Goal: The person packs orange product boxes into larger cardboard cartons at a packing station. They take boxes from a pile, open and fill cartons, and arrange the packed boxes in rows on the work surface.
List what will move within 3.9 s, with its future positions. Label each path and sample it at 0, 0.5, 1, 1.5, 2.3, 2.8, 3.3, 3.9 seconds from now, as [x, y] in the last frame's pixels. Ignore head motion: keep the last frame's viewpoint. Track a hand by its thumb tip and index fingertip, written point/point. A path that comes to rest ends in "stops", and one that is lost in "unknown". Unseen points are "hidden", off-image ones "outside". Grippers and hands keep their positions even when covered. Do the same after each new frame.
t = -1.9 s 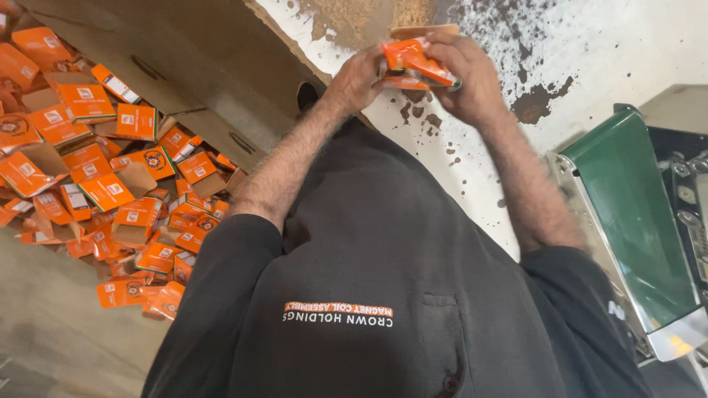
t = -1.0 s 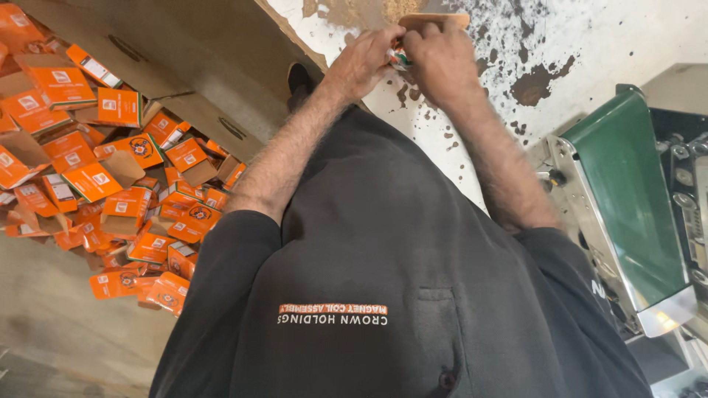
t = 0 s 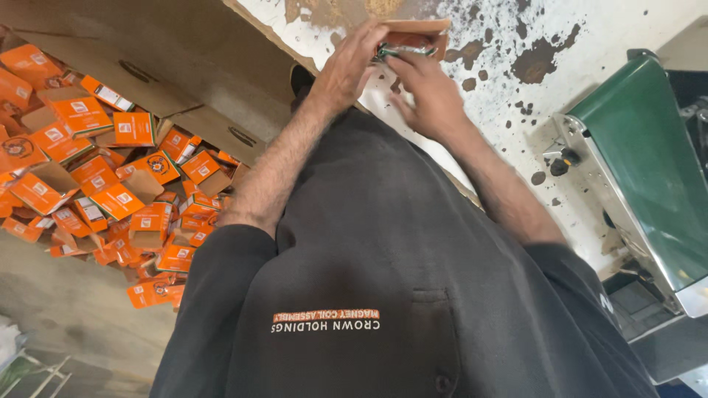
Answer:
orange product box: [414, 39] [398, 49] [393, 57] [391, 51] [387, 50] [391, 1] stops
left hand: [374, 71]/[376, 29] [376, 68]/[382, 42] [379, 78]/[389, 28] [379, 66]/[385, 33] [364, 73]/[375, 60] [263, 172]/[246, 153] [215, 214]/[203, 199] [5, 10]/outside
right hand: [404, 92]/[400, 60] [408, 77]/[401, 43] [400, 84]/[406, 31] [399, 76]/[406, 30] [397, 73]/[389, 25] [408, 2]/outside [285, 62]/[288, 39] [287, 10]/[308, 11]

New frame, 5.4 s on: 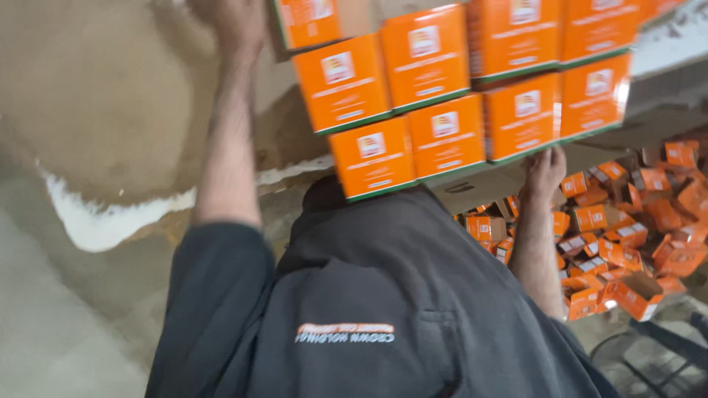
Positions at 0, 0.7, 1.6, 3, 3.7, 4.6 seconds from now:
right hand: [547, 142]/[544, 137] [531, 71]/[521, 68] [452, 108]/[449, 105] [305, 204]/[306, 193] [136, 190]/[125, 163] [69, 120]/[72, 102]

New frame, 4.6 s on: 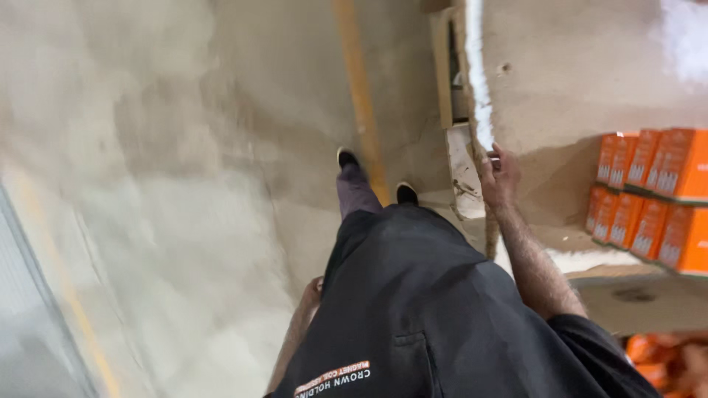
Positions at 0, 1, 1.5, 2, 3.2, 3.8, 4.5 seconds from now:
stack of five orange boxes: [653, 163] [653, 163] [657, 181] [650, 180] [637, 105] [584, 51] outside
left hand: [333, 278]/[329, 266] [467, 46]/[503, 26] [602, 155]/[667, 176] [626, 153]/[674, 178] [567, 106]/[649, 94] [514, 40]/[530, 2] outside
right hand: [484, 163]/[492, 148] [542, 197]/[553, 205] [559, 165]/[568, 170] [556, 168]/[564, 169] [577, 175]/[579, 173] [579, 123]/[604, 137] outside

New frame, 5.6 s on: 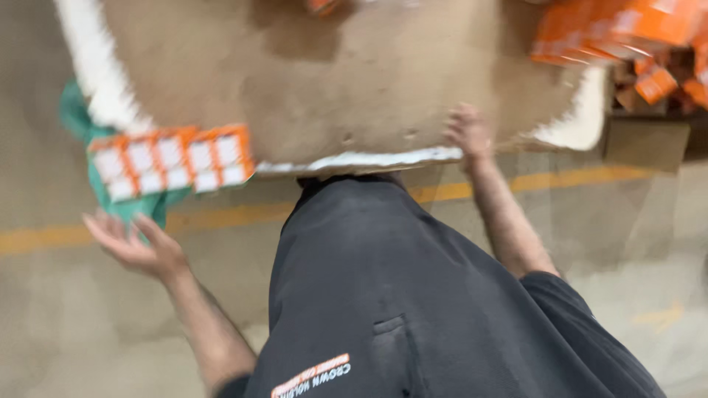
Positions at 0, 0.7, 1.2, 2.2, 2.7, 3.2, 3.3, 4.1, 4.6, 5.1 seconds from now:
stack of five orange boxes: [625, 28] [606, 26] [537, 74] [361, 62] [196, 99] [172, 101] [154, 96] stops
left hand: [146, 218]/[100, 216] [586, 84]/[639, 19] [569, 119]/[592, 65] [334, 83]/[296, 51] unknown
right hand: [471, 109]/[461, 107] [589, 25]/[576, 14] [529, 81]/[522, 68] [390, 76]/[391, 60] [210, 84]/[226, 79] [259, 104]/[270, 78] [320, 106]/[327, 78] [506, 14]/outside [528, 22]/outside [516, 15]/[518, 2]

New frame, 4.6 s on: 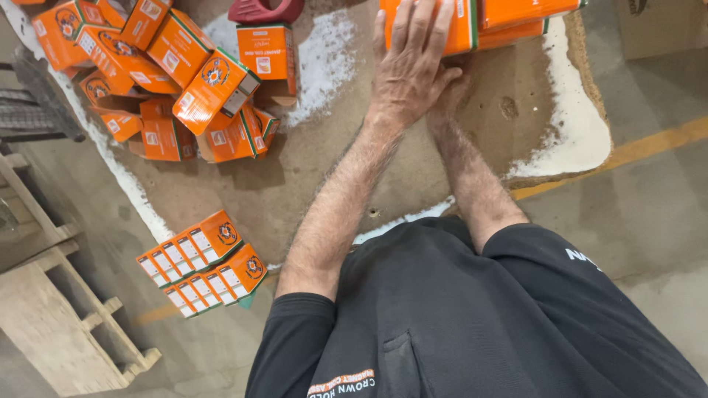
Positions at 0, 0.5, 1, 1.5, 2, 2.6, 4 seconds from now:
stack of five orange boxes: [522, 17] [522, 17] [522, 17] [522, 17] [522, 17] [513, 11] [351, 185]
left hand: [462, 73]/[444, 3] [467, 71]/outside [456, 60]/outside [439, 69]/outside [452, 60]/outside [503, 55]/outside [358, 193]/[313, 168]
right hand: [468, 56]/[452, 28] [448, 58]/[452, 38] [424, 78]/[435, 61] [392, 69]/[404, 43] [545, 39]/[555, 26] [546, 4]/outside [413, 165]/[419, 153]

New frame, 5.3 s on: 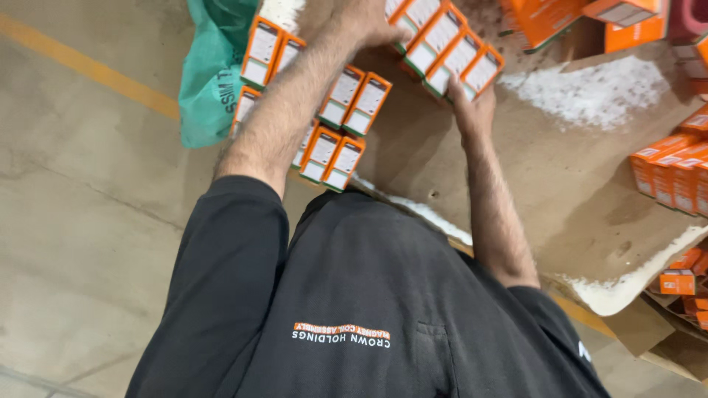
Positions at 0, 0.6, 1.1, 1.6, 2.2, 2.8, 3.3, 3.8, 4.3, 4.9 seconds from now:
stack of five orange boxes: [440, 42] [367, 31] [354, 26] [339, 20] [339, 20] [339, 20] [339, 20] [339, 20] [339, 20] hidden
stack of five orange boxes: [673, 171] [673, 171] [673, 171] [673, 171] [673, 171] [673, 171] [673, 171] [701, 175] [627, 153] [536, 158]
right hand: [456, 76]/[469, 63] [381, 47]/[395, 45] unknown

